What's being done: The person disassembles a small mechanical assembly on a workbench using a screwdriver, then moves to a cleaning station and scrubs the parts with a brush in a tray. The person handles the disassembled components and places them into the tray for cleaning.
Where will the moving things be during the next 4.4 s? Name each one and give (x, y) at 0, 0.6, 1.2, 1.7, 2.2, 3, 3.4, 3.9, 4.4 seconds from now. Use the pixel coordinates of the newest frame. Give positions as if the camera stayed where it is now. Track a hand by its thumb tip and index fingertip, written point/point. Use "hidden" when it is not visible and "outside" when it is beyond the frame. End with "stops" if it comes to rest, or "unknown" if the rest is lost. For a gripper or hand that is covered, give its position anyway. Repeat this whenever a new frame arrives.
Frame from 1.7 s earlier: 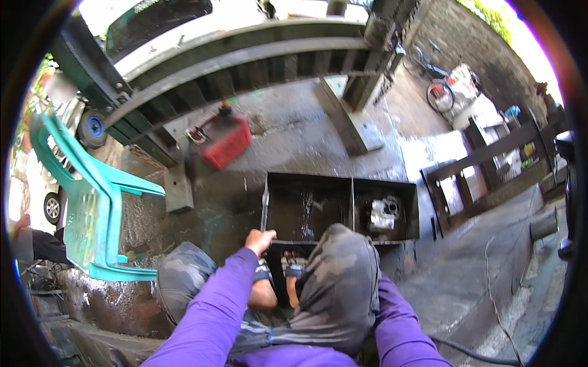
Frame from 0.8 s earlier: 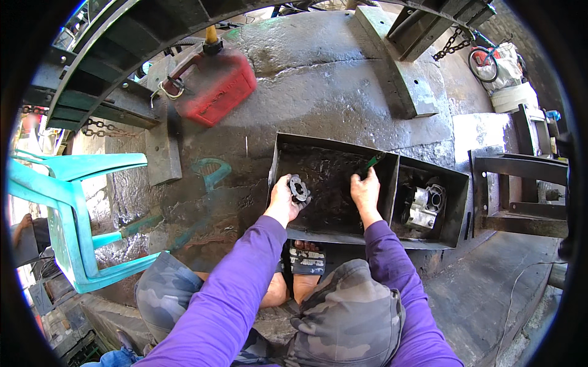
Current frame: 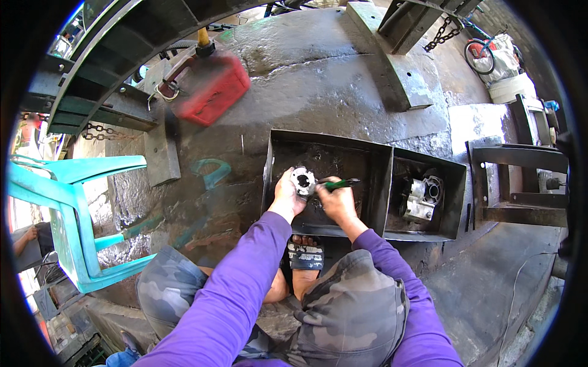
small round metal ring part: (303, 181) (299, 187) (292, 193) stops
green-handled cleaning brush: (335, 184) (329, 182) (353, 175) (323, 185) (336, 182) (332, 174) (323, 192) (331, 181) (318, 189)
left hand: (288, 167)/(300, 167) (285, 173)/(296, 174) (282, 179)/(295, 181) (291, 173)/(303, 177) (285, 178)/(297, 179) (286, 176)/(296, 180) (290, 175)/(302, 181) (287, 174)/(300, 180) (291, 174)/(305, 182)
right hand: (314, 188)/(319, 186) (315, 180)/(314, 178) (333, 172)/(334, 172) (313, 186)/(315, 182) (324, 177)/(325, 175) (323, 174)/(328, 168) (309, 196)/(311, 189) (309, 196)/(310, 188) (308, 200)/(306, 191)

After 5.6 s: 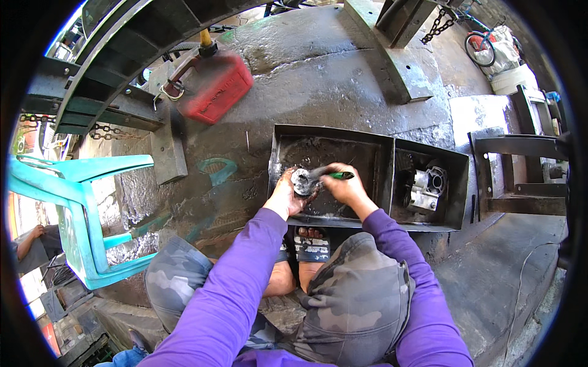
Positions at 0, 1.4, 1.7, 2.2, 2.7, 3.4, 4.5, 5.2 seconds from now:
small round metal ring part: (303, 182) (301, 185) (302, 184) (308, 182) (300, 179) (299, 181) (301, 146) (295, 149)
green-handled cleaning brush: (333, 174) (337, 167) (331, 173) (332, 164) (342, 172) (344, 175) (399, 134) (378, 131)
left hand: (291, 168)/(305, 170) (292, 171)/(305, 174) (292, 169)/(303, 172) (300, 165)/(309, 169) (290, 166)/(296, 166) (289, 168)/(298, 168) (290, 116)/(310, 126) (272, 127)/(296, 132)
right hand: (321, 179)/(322, 173) (325, 174)/(326, 169) (314, 177)/(316, 174) (322, 164)/(326, 160) (328, 168)/(332, 168) (331, 172)/(335, 169) (353, 130)/(353, 131) (338, 128)/(344, 138)

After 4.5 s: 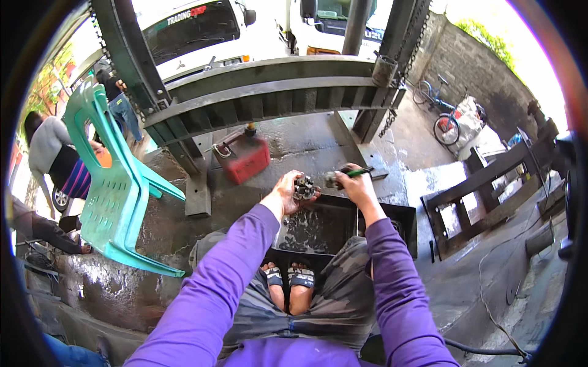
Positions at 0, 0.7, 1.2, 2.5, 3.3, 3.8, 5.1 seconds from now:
small round metal ring part: (304, 188) (301, 188) (303, 199) (306, 203) (310, 206) (309, 210) (301, 201)
green-handled cleaning brush: (350, 174) (342, 178) (338, 180) (346, 178) (324, 185) (328, 180) (327, 186)
left hand: (301, 172)/(310, 178) (291, 176)/(303, 180) (296, 183)/(308, 189) (299, 189)/(313, 194) (304, 192)/(312, 198) (299, 190)/(311, 196) (290, 187)/(307, 188)
right hand: (330, 173)/(330, 175) (323, 176)/(326, 183) (318, 180)/(322, 182) (324, 181)/(328, 183) (310, 192)/(315, 194) (320, 184)/(328, 181) (311, 193)/(318, 192)

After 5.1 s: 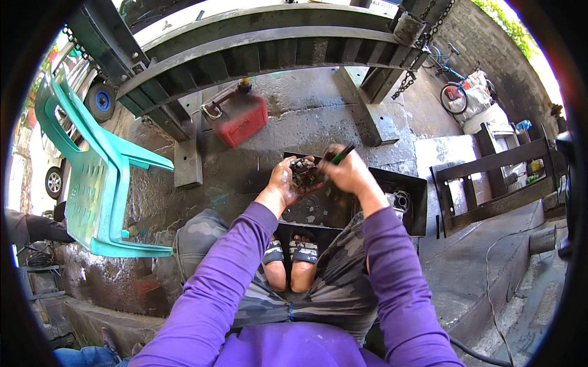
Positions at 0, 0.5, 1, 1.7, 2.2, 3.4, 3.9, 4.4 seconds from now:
small round metal ring part: (305, 172) (309, 179) (309, 182) (312, 180) (311, 178) (305, 193) (289, 195) (301, 198)
green-handled cleaning brush: (337, 158) (331, 160) (334, 157) (349, 150) (345, 147) (331, 163) (311, 189) (316, 189)
left hand: (293, 156)/(312, 158) (304, 154)/(316, 163) (311, 163)/(321, 171) (307, 153)/(324, 170) (306, 158)/(327, 169) (305, 173)/(313, 186) (289, 190)/(291, 192) (297, 188)/(302, 189)
right hand: (319, 166)/(326, 164) (316, 168)/(320, 163) (315, 165)/(321, 166) (337, 153)/(345, 154) (332, 147)/(339, 148) (320, 170)/(324, 169) (303, 192)/(302, 192) (305, 194)/(306, 194)

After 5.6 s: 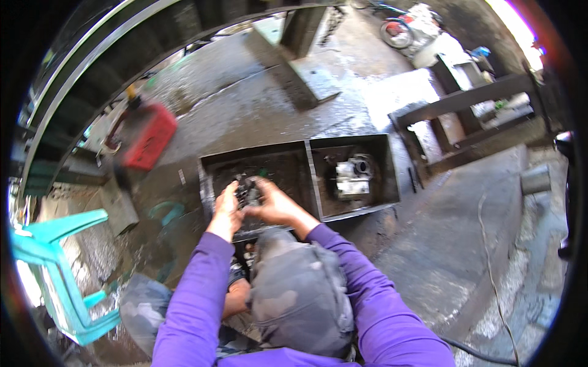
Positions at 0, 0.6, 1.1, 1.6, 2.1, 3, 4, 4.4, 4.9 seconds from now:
small round metal ring part: (247, 192) (300, 179) (378, 190) hidden hidden hidden hidden hidden hidden
green-handled cleaning brush: (261, 174) (261, 174) (261, 174) (261, 174) (269, 175) (279, 175) (284, 182) (261, 193) (262, 185)
cast metal end housing with round bore: (360, 166) (360, 166) (360, 166) (363, 162) (247, 198) (227, 204) (250, 213) (246, 210) (247, 208)
left hand: (234, 180)/(242, 183) (233, 201)/(233, 202) (233, 208)/(233, 209) (234, 206)/(235, 206) (247, 204)/(240, 183) (235, 218)/(218, 204) (249, 228)/(238, 214) (251, 221)/(242, 209) (252, 225)/(242, 206)
right hand: (244, 211)/(247, 179) (295, 183)/(298, 171) (377, 179)/(380, 174) (369, 165)/(379, 161) (263, 202)/(255, 185) (267, 178)/(271, 177) (271, 182)/(275, 187) (254, 197)/(257, 196) (257, 198)/(261, 195)

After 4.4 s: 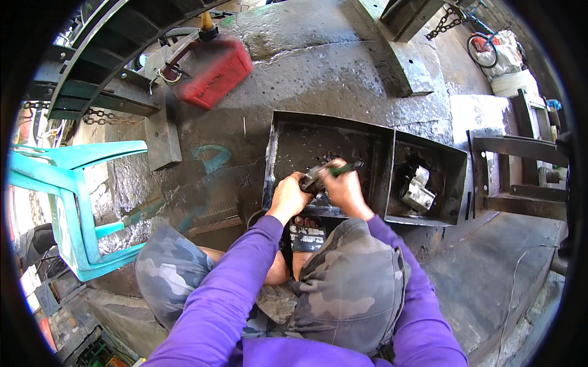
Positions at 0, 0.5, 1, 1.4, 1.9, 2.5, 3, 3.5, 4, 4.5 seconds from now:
green-handled cleaning brush: (336, 171) (338, 161) (326, 178) (361, 155) (314, 173) (342, 163) (341, 162) (337, 158) (338, 154) (347, 161)
left hand: (309, 194)/(303, 178) (308, 198)/(304, 175) (307, 197)/(310, 177) (305, 192)/(301, 167) (306, 192)/(303, 170) (310, 191)/(304, 166) (307, 196)/(301, 173) (301, 194)/(299, 175) (302, 194)/(302, 170) (308, 190)/(303, 177)
right hand: (321, 169)/(325, 170) (324, 172)/(328, 170) (311, 184)/(316, 182) (348, 152)/(354, 154) (308, 176)/(314, 172) (325, 169)/(335, 167) (330, 168)/(332, 165) (316, 168)/(320, 168) (328, 161)/(333, 159) (326, 169)/(328, 170)

